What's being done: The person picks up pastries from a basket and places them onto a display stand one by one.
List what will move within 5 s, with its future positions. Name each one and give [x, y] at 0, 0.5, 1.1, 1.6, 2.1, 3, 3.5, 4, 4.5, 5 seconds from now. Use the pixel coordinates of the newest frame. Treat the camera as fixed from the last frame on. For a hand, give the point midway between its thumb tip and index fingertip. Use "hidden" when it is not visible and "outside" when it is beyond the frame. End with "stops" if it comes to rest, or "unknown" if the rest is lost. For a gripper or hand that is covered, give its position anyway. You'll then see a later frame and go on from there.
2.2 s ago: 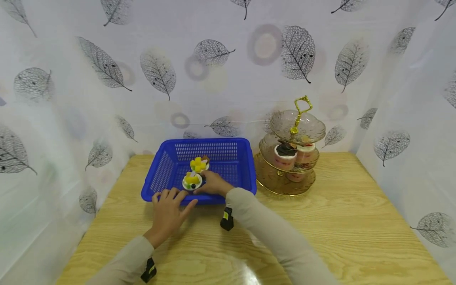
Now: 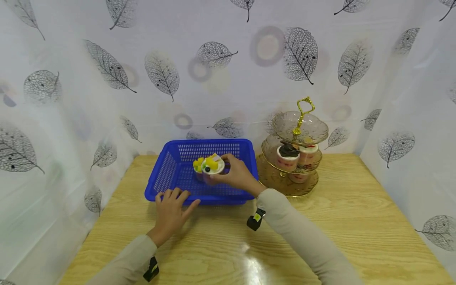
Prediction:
dessert cup with yellow fruit and a blueberry: [213, 168] [236, 164] [265, 172] [276, 183] [283, 189] [287, 185] [288, 184] [288, 182] [291, 182] [294, 182]
right hand: [214, 169] [238, 165] [269, 173] [279, 184] [286, 190] [292, 185] [291, 182] [290, 182] [293, 181] [298, 180]

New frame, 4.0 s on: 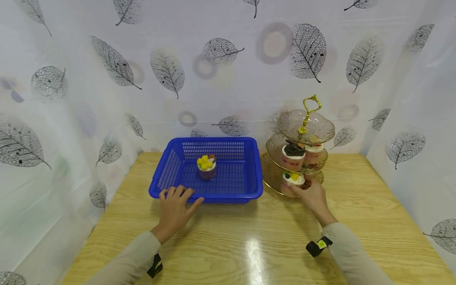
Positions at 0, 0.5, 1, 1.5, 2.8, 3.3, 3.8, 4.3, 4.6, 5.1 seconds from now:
right hand: [294, 182] [298, 180] [303, 180] [304, 180] [266, 180] [230, 159] [215, 159] [211, 165] [211, 166] [207, 168]

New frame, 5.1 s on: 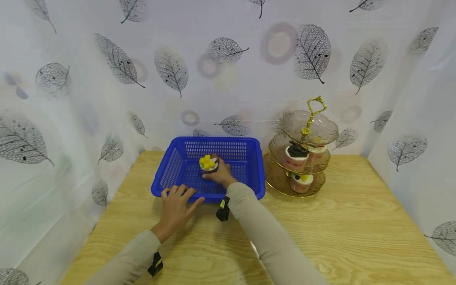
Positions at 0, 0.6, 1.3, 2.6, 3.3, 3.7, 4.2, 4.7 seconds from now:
dessert cup with mango cubes and a brown wafer: [209, 165] [207, 168] [204, 172] [214, 169] [240, 158] [264, 166] [279, 180] [282, 189]
right hand: [209, 167] [211, 167] [207, 174] [215, 170] [240, 158] [263, 165] [279, 181] [283, 188]

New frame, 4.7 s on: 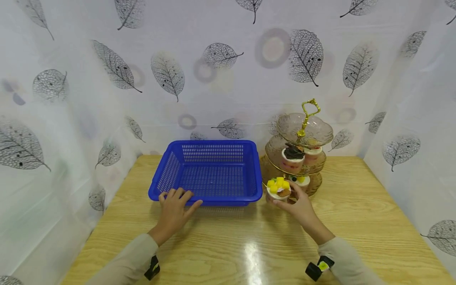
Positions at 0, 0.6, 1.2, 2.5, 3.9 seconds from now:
dessert cup with mango cubes and a brown wafer: [279, 190] [281, 185] [281, 183] [283, 181] [286, 181]
right hand: [280, 190] [282, 186] [282, 184] [283, 181] [287, 185]

